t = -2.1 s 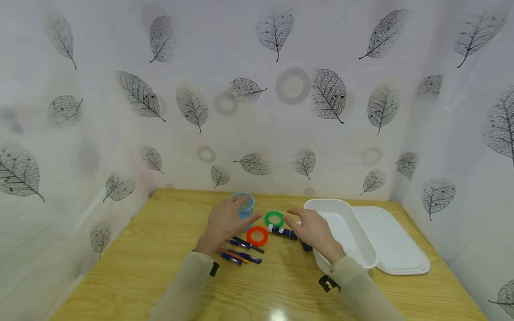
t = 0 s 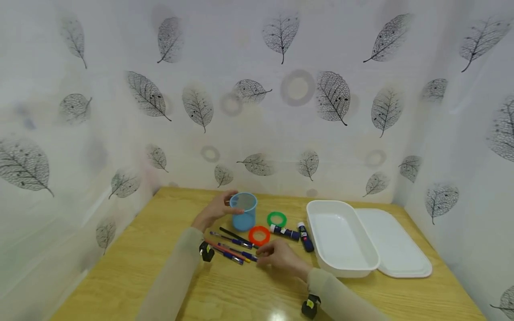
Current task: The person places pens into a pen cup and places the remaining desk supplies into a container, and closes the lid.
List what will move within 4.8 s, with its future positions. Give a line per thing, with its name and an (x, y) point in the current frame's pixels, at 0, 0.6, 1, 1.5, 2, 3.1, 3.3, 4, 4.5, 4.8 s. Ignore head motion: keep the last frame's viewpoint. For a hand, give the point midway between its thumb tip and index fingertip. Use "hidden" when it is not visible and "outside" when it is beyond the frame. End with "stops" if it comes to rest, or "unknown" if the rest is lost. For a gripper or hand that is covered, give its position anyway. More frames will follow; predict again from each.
blue gel pen: (244, 254) (244, 253) (244, 254) (242, 250) (247, 245) (254, 233) (257, 229) (262, 219) (265, 211) (268, 204)
right hand: (256, 259) (255, 260) (256, 260) (260, 256) (264, 241) (268, 220) (270, 215) (275, 201) (278, 192) (280, 187)

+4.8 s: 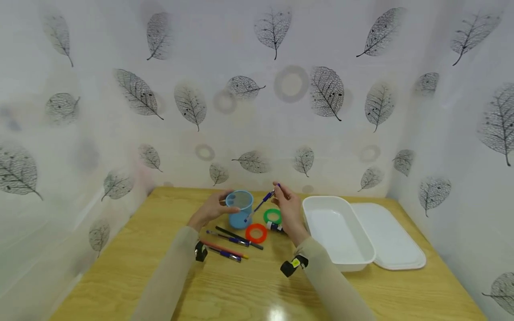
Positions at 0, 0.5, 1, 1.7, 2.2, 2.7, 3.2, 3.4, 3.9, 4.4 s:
blue gel pen: (263, 202) (262, 194) (260, 189) (253, 190) (248, 195) (245, 201) (243, 203) stops
right hand: (275, 184) (275, 176) (274, 171) (263, 172) (254, 179) (252, 185) (249, 189) stops

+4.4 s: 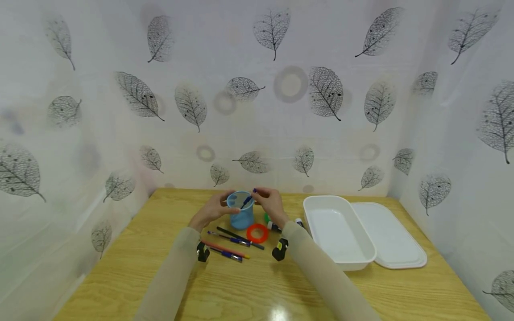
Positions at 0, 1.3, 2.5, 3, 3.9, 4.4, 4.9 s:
right hand: (252, 192) (255, 205) (257, 236) (258, 244) (259, 247) (260, 248) (261, 244)

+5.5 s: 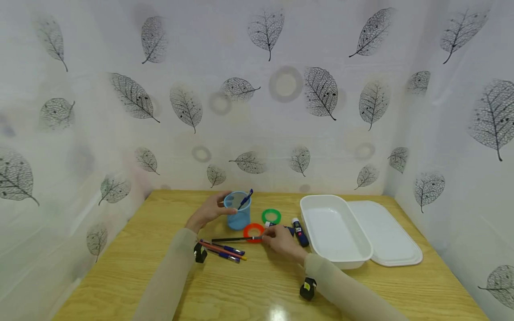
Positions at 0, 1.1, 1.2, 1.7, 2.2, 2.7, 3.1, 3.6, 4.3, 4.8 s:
black pencil: (239, 239) (246, 231) (248, 230) (253, 224) (256, 219) (259, 214) (261, 209) (264, 201) (261, 192) (256, 194)
right hand: (261, 239) (266, 216) (266, 215) (272, 207) (276, 202) (277, 196) (279, 192) (282, 184) (280, 175) (271, 178)

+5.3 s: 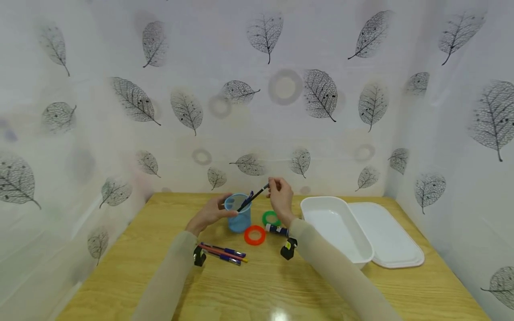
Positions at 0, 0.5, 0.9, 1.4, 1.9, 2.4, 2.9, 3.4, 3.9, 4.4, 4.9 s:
black pencil: (254, 197) (250, 201) (247, 203) stops
right hand: (268, 180) (261, 181) (259, 183) (254, 187) (254, 187) (253, 186) (254, 186) (256, 185) (257, 188) (254, 193) (250, 204)

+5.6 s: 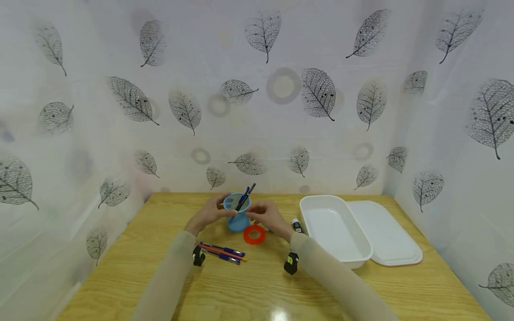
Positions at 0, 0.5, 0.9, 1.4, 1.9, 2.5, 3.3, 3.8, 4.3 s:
blue gel pen: (223, 249) (223, 249) (223, 249) (223, 249) (223, 249) (226, 248) (232, 251) stops
right hand: (246, 213) (241, 224) (238, 237) (236, 248) (235, 251) (241, 247) (250, 251) (254, 253) (254, 255)

